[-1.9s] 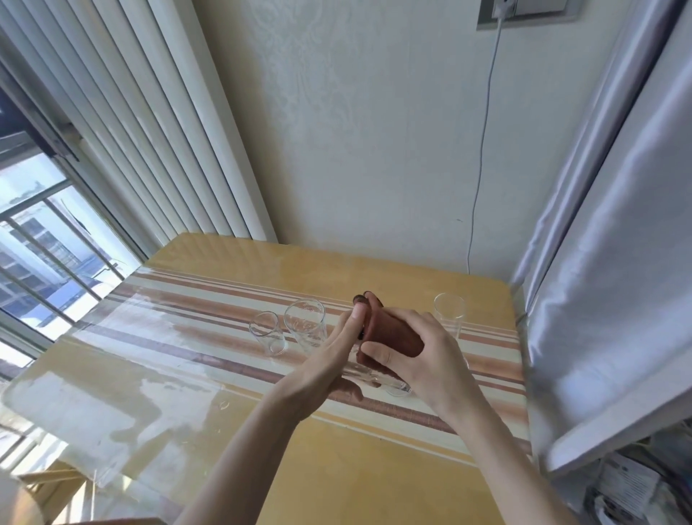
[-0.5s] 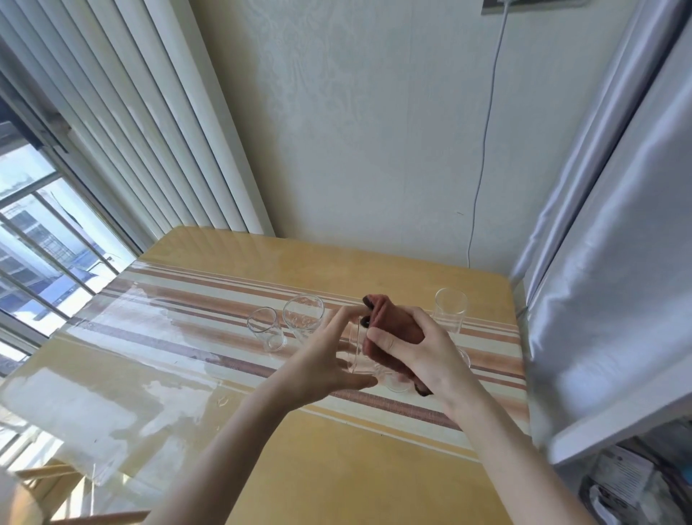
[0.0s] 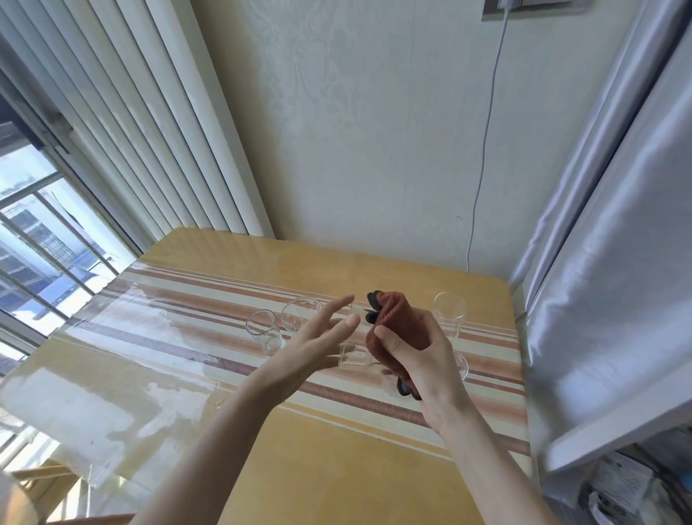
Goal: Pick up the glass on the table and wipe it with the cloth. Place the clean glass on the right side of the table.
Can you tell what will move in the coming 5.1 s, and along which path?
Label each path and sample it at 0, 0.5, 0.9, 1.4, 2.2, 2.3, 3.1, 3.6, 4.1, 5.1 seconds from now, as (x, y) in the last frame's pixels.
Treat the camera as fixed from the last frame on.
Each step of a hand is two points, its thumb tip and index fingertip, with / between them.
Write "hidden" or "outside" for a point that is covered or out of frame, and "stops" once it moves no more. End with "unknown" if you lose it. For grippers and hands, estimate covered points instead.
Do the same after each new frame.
reddish-brown cloth: (397, 333) (390, 337) (409, 345) (409, 373) (436, 423) (430, 424) (390, 386) (387, 395) (352, 331) (346, 301)
short clear glass: (361, 342) (359, 349) (372, 345) (376, 374) (357, 376) (360, 384) (357, 392) stops
large patterned glass: (303, 319) (303, 319) (303, 319) (303, 319) (303, 319) (303, 319) (303, 319) (302, 320) (298, 313) (316, 338)
left hand: (360, 319)/(363, 293) (370, 337)/(369, 310) (383, 377)/(377, 311) (389, 401)/(374, 343) (367, 388)/(352, 351) (372, 395)/(358, 360) (317, 321)/(298, 292) (310, 328)/(310, 335) (282, 319)/(278, 329) (302, 283)/(332, 274)
right hand: (376, 331)/(385, 312) (369, 341)/(365, 304) (389, 310)/(372, 334) (407, 341)/(396, 377) (429, 416)/(428, 436) (423, 418)/(424, 439) (382, 382)/(387, 397) (379, 391)/(384, 412) (345, 329)/(354, 313) (340, 283)/(359, 237)

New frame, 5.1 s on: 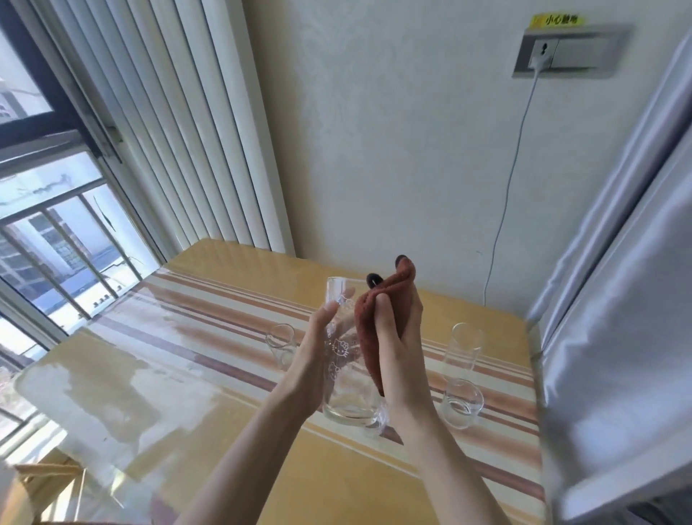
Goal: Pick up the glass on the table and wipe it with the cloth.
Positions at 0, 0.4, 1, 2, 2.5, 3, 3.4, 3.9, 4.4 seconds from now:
reddish-brown cloth: (383, 319) (383, 332) (403, 321) (422, 308) (426, 301) (431, 294) (426, 321) (404, 316) (418, 368)
large patterned glass: (351, 352) (356, 334) (372, 319) (391, 311) (386, 316) (393, 314) (398, 316) (385, 315) (385, 333)
left hand: (343, 299)/(366, 294) (350, 284)/(369, 270) (401, 349)/(332, 251) (415, 366)/(380, 274) (402, 361)/(375, 269) (419, 339)/(361, 236) (404, 330)/(378, 268) (409, 280)/(368, 258) (405, 306)/(362, 278)
right hand: (381, 301)/(397, 262) (377, 312)/(373, 283) (392, 306)/(384, 283) (398, 292)/(418, 268) (410, 276)/(409, 256) (417, 274)/(409, 251) (405, 295)/(409, 272) (376, 319)/(411, 260) (414, 326)/(381, 340)

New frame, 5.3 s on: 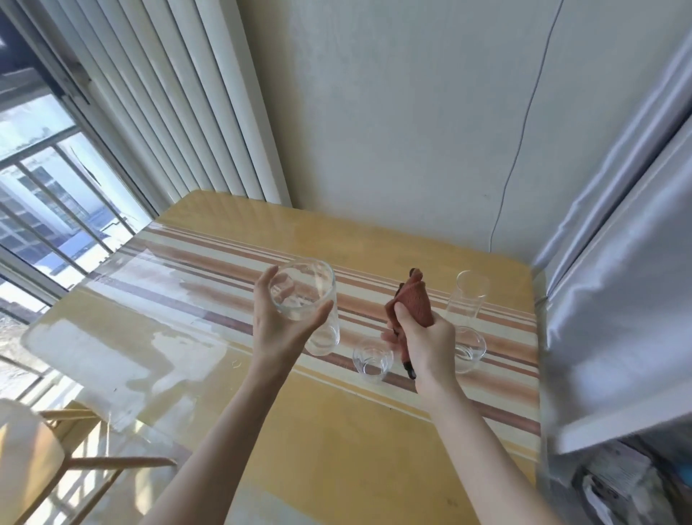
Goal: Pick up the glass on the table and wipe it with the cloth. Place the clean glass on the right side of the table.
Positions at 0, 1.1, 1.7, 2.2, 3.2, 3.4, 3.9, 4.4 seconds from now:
reddish-brown cloth: (410, 314) (357, 334) (361, 322) (373, 287) (451, 311) (449, 301) (456, 290) (468, 299)
large patterned glass: (309, 304) (315, 342) stops
slim clear glass: (280, 295) (280, 295) (283, 297) (301, 258) (413, 301) (409, 288) (416, 289) (427, 288)
left hand: (336, 304)/(282, 264) (303, 304)/(279, 269) (291, 300)/(285, 274) (305, 242)/(288, 209) (432, 270)/(384, 219) (453, 269)/(404, 244) (431, 265)/(419, 226) (445, 270)/(399, 232)
right hand: (397, 306)/(393, 313) (345, 329)/(345, 332) (350, 319)/(353, 325) (366, 279)/(361, 272) (446, 273)/(397, 285) (425, 293)/(425, 274) (454, 251)/(408, 252) (468, 263)/(427, 272)

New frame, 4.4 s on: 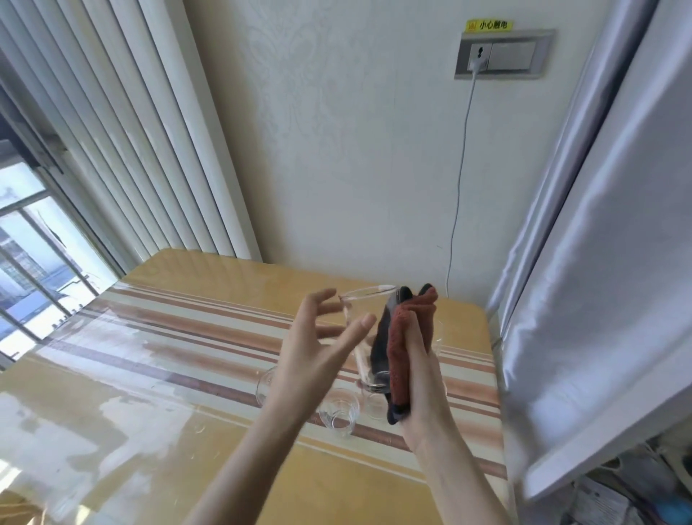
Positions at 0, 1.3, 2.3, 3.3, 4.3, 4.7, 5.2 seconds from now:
reddish-brown cloth: (405, 344) (407, 344) (420, 346) (446, 484) (449, 479) (443, 484) outside
slim clear glass: (370, 336) (370, 346) (376, 343) (394, 448) (374, 427) stops
left hand: (379, 320)/(346, 286) (407, 327)/(372, 293) (400, 334)/(383, 307) (417, 455)/(392, 408) (401, 418)/(380, 403) (434, 456)/(437, 475) (439, 475)/(436, 496)
right hand: (401, 312)/(371, 321) (401, 309)/(359, 322) (411, 316)/(396, 324) (441, 449)/(433, 488) (444, 447)/(434, 482) (472, 464)/(434, 445) outside/(456, 509)

